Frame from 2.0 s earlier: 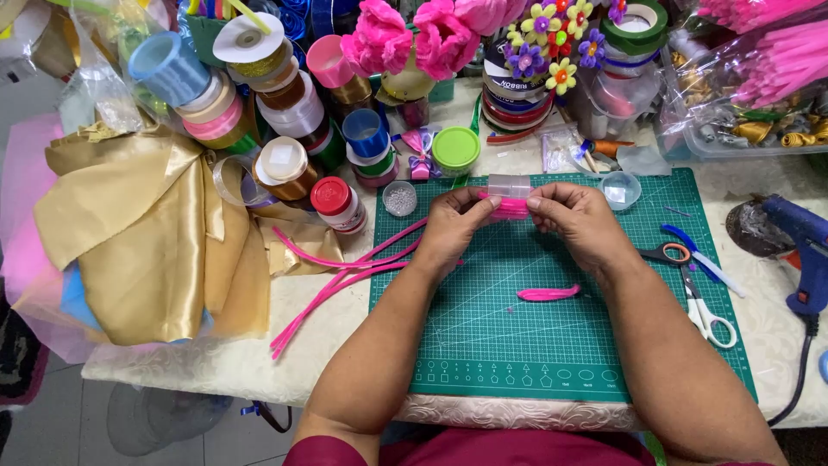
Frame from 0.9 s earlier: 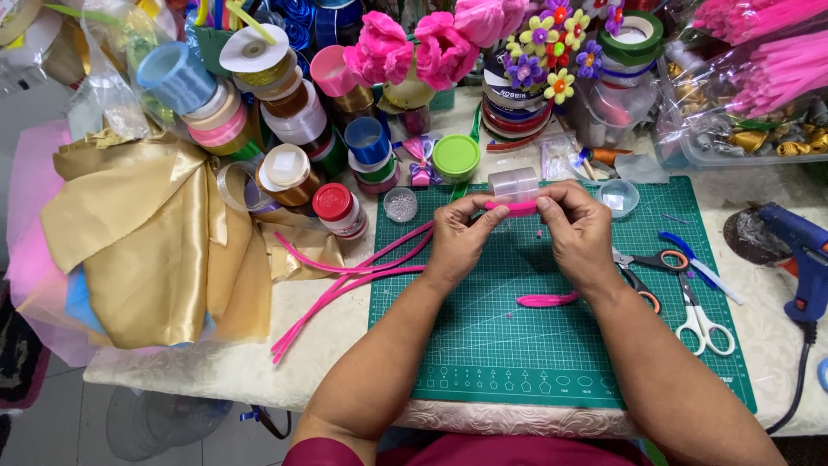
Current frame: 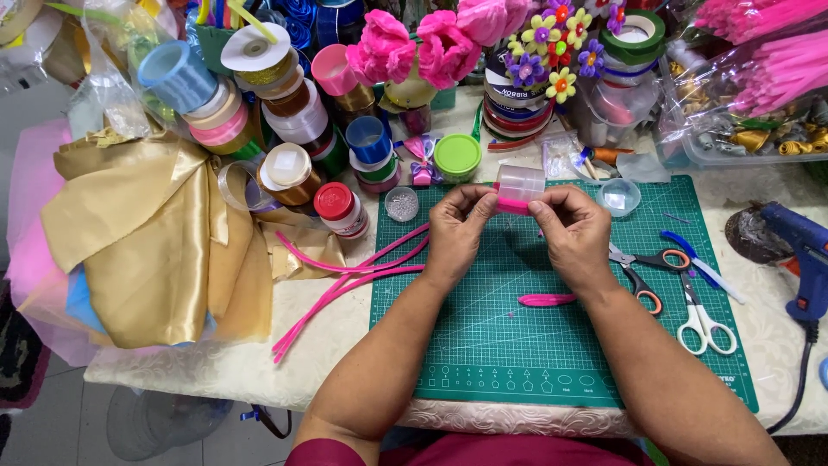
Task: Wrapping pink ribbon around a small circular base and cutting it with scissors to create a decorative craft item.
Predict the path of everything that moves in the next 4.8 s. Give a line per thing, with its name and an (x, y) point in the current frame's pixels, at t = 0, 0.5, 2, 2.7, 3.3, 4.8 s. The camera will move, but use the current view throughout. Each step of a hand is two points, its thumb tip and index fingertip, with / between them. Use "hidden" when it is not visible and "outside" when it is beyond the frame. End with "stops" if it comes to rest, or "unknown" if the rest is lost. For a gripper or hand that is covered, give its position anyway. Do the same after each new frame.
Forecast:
small clear plastic cup wrapped in pink pipe cleaners: (519, 189) (521, 190) (506, 195) (489, 220) (499, 219) (506, 213)
left hand: (495, 195)/(495, 189) (494, 192)/(483, 184) (528, 226)/(484, 166) (524, 221)/(490, 189) (519, 219)/(497, 192) (521, 225)/(507, 187)
right hand: (531, 202)/(533, 206) (534, 202)/(536, 209) (519, 216)/(522, 201) (537, 225)/(537, 219) (493, 242)/(500, 239) (522, 208)/(522, 215)

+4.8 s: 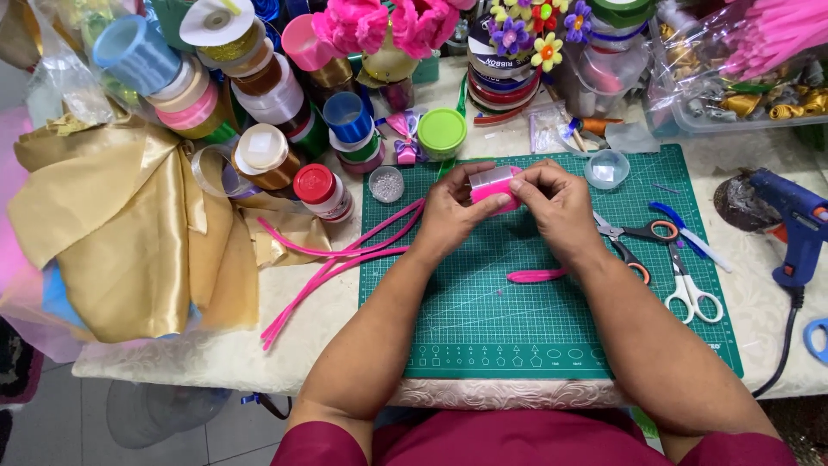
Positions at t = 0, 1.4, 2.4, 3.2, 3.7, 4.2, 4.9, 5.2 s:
small clear plastic cup wrapped in pink pipe cleaners: (494, 188) (486, 217) (500, 225) (497, 180) stops
short pink pipe cleaner piece: (534, 276) (521, 196) (541, 154) (495, 180) (503, 179) (503, 181) (498, 182) (493, 183)
left hand: (509, 200)/(494, 161) (507, 243)/(495, 190) (535, 233)/(499, 215) (507, 187)/(501, 177) (497, 174)/(494, 174) (494, 177)/(495, 174) (506, 184)/(500, 179) (503, 182)/(497, 182)
right hand: (510, 182)/(510, 189) (512, 193)/(511, 186) (539, 162)/(538, 153) (508, 182)/(509, 172) (523, 180)/(532, 164) (524, 181)/(522, 176) (525, 186)/(518, 185) (522, 189)/(513, 188)

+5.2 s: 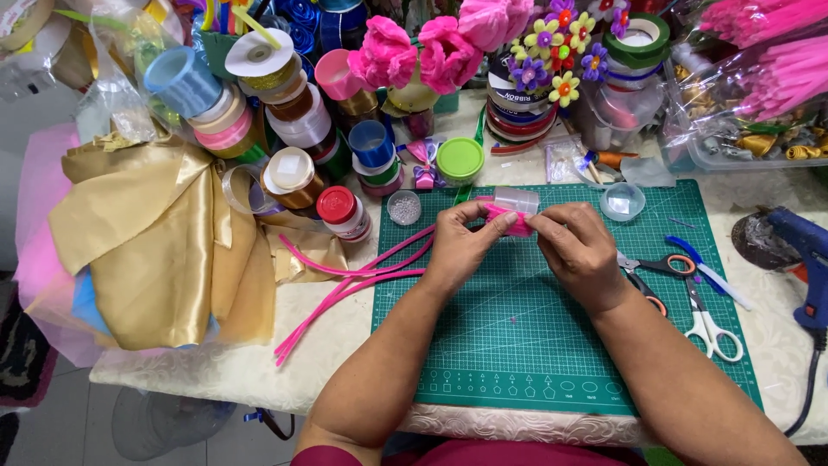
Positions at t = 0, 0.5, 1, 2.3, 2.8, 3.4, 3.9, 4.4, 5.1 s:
small clear plastic cup wrapped in pink pipe cleaners: (515, 211) (516, 211) (507, 196) (519, 198) (521, 200) (527, 203) (542, 196) (538, 203) (483, 184)
left hand: (518, 213)/(512, 212) (516, 209)/(515, 210) (509, 203)/(505, 199) (516, 216)/(514, 211) (518, 218)/(519, 212) (524, 219)/(522, 215) (512, 217)/(507, 202) (511, 215)/(508, 202) (474, 193)/(477, 192)
right hand: (537, 220)/(528, 220) (544, 215)/(537, 212) (551, 205)/(549, 200) (541, 209)/(541, 197) (545, 210)/(539, 208) (533, 217)/(535, 222) (549, 212)/(553, 222) (537, 222)/(546, 234) (508, 216)/(507, 204)

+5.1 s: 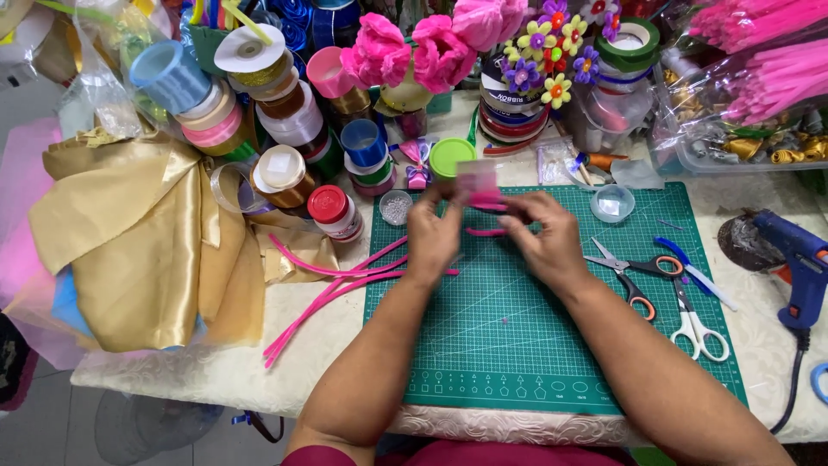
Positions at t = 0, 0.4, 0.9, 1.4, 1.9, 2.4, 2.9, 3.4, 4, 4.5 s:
small clear plastic cup wrapped in pink pipe cleaners: (477, 183) (458, 174) (517, 205) (504, 201) (505, 204) (508, 206) (514, 208) (516, 194) (521, 196) (524, 197)
short pink pipe cleaner piece: (485, 233) (495, 224) (508, 212) (505, 203) (503, 210) (509, 213) (513, 216) (518, 211) (518, 214) (510, 213)
left hand: (468, 191)/(471, 190) (449, 179)/(450, 182) (521, 222)/(515, 210) (501, 202)/(500, 202) (511, 220)/(503, 209) (503, 206)/(503, 207) (504, 207)/(506, 206) (513, 211)/(511, 207) (518, 218)/(514, 216) (506, 210)/(490, 193)
right hand: (502, 215)/(501, 203) (522, 208)/(519, 211) (524, 214)/(522, 213) (535, 208)/(526, 206) (536, 209)/(521, 211) (533, 215)/(530, 203) (536, 218)/(533, 215) (543, 199)/(545, 190) (542, 204)/(535, 208) (533, 212)/(535, 219)

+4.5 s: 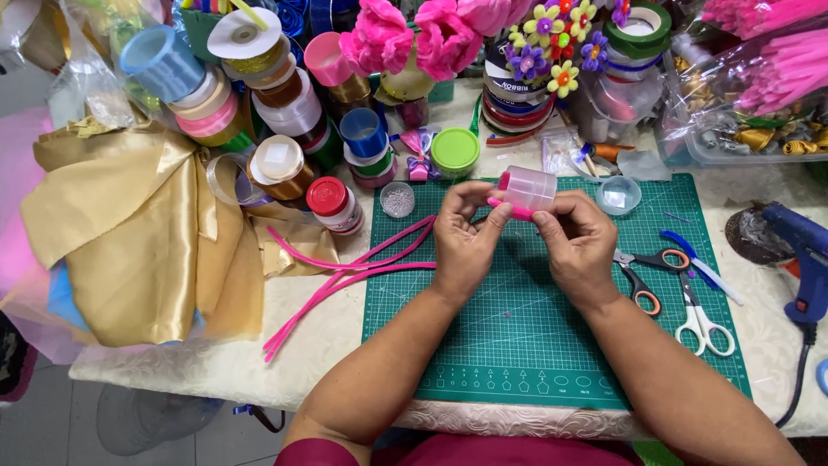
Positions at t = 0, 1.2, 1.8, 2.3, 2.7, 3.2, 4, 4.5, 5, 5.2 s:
small clear plastic cup wrapped in pink pipe cleaners: (527, 192) (527, 196) (526, 191) (520, 194) (431, 162) (496, 252) (501, 270) stops
folded pink pipe cleaner: (482, 192) (482, 192) (487, 193) (490, 194) (493, 195) (539, 174) (474, 193) (465, 196) stops
left hand: (509, 205)/(492, 188) (501, 205)/(488, 194) (507, 201)/(510, 204) (505, 205)/(504, 206) (408, 166)/(419, 171) (503, 233)/(496, 241) (458, 178)/(466, 164) (461, 181)/(457, 172) (470, 190)/(458, 170) (472, 191)/(457, 170)
right hand: (536, 208)/(538, 214) (527, 219)/(531, 225) (537, 207)/(537, 214) (528, 205)/(527, 211) (515, 207)/(511, 198) (547, 188)/(544, 189) (615, 167)/(613, 158) (641, 299)/(656, 252) (648, 287)/(674, 271) (648, 280)/(667, 273)

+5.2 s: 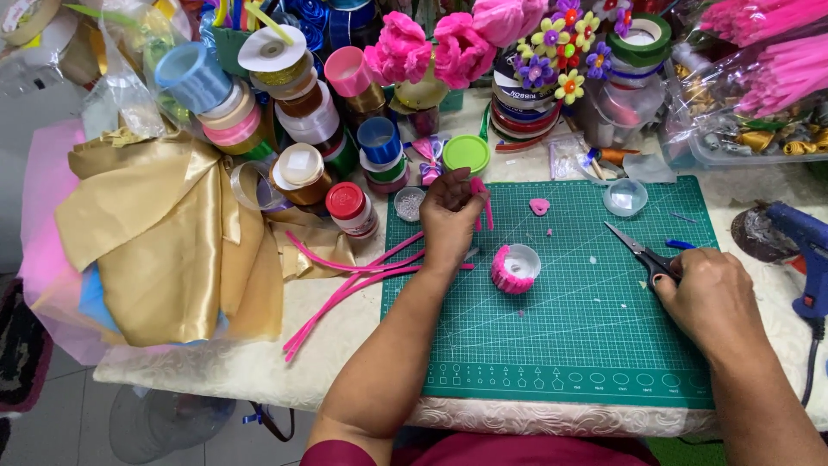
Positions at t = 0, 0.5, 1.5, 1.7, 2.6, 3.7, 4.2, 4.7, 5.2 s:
small clear plastic cup wrapped in pink pipe cleaners: (515, 269) (515, 269) (515, 269) (515, 269) (515, 269) (526, 252) (520, 201) (523, 200) (517, 196)
black and orange scissors: (651, 263) (602, 238) (535, 228) (533, 223) (586, 228) (602, 215) stops
folded pink pipe cleaner: (483, 202) (485, 196) (508, 200) (509, 202) (496, 203) (605, 188) (531, 197) (514, 199) (518, 196)
left hand: (486, 193)/(470, 173) (489, 190)/(475, 172) (509, 207)/(490, 170) (512, 211)/(488, 164) (500, 196)/(461, 155) (538, 271)/(527, 264) (524, 208)/(513, 196) (529, 212)/(520, 206) (505, 187)/(506, 192)
right hand: (659, 279)/(677, 271) (607, 260)/(622, 248) (539, 253)/(542, 268) (540, 249)/(547, 268) (616, 255)/(618, 233) (607, 162)/(606, 161) (541, 199)/(539, 189) (535, 204)/(528, 203) (542, 197)/(539, 192)

